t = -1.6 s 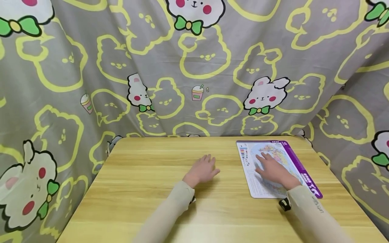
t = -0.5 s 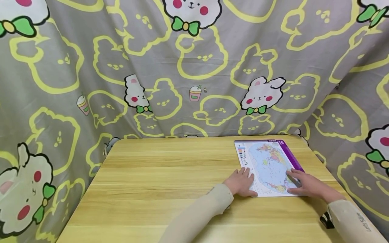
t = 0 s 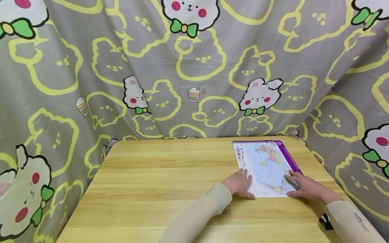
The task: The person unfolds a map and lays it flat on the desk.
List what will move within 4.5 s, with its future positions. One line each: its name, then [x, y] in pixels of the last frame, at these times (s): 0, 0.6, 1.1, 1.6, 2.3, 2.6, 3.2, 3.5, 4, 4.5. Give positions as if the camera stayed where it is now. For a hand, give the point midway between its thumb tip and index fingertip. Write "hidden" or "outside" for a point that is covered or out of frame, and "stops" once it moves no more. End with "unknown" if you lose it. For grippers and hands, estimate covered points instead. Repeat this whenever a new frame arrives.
folded world map with purple border: [270, 167] [264, 169] [257, 169] [249, 170] [241, 171] [236, 171] [229, 173] [225, 173] [220, 174] [217, 174]
left hand: [255, 189] [249, 190] [243, 192] [234, 193] [226, 195] [222, 196] [212, 199] [208, 199] [202, 200] [200, 197]
right hand: [287, 187] [283, 190] [277, 191] [268, 190] [259, 191] [254, 192] [246, 194] [242, 194] unknown

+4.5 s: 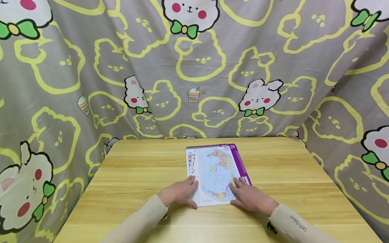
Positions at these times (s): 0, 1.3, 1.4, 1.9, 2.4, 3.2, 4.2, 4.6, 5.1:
left hand: [198, 196] [203, 199] [203, 199] [206, 198] [208, 198] [212, 199] [207, 187] [196, 174] [194, 169]
right hand: [231, 195] [235, 191] [235, 191] [237, 188] [238, 184] [239, 180] [237, 180] [226, 193] [218, 204]

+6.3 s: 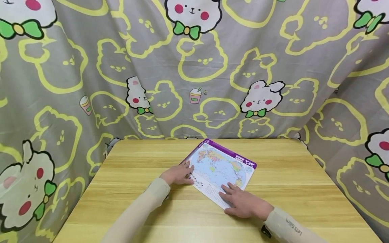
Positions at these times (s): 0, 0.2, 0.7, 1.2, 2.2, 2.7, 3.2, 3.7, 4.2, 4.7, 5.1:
left hand: [194, 176] [194, 178] [195, 180] [196, 181] [199, 185] [200, 186] [201, 189] [202, 190] [203, 192] [206, 195] [208, 197]

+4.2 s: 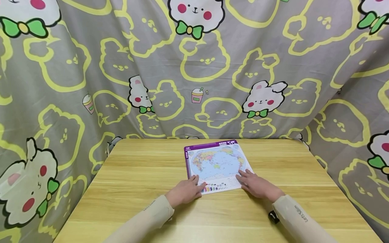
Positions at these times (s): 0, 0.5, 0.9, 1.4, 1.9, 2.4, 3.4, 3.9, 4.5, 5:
left hand: [205, 192] [207, 194] [210, 197] [211, 199] [214, 201] [216, 203] [194, 167] stops

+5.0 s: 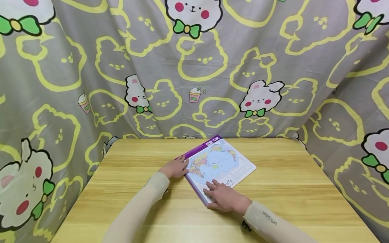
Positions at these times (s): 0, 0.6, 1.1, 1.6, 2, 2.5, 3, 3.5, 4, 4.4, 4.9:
left hand: [189, 167] [189, 170] [189, 173] [190, 176] [190, 179] [191, 181] [191, 182] [192, 185] [194, 188] stops

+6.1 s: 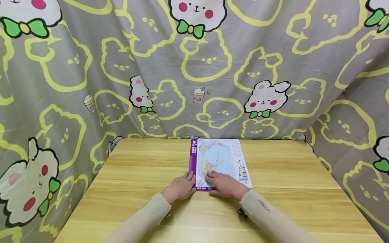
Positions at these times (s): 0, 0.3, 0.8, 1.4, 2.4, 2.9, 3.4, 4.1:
folded world map with purple border: [218, 163] [218, 164] [218, 163] [218, 163] [218, 162] [220, 162] [223, 161] [226, 160]
right hand: [206, 186] [203, 186] [203, 186] [204, 184] [210, 173] [212, 172] [216, 170] [226, 164]

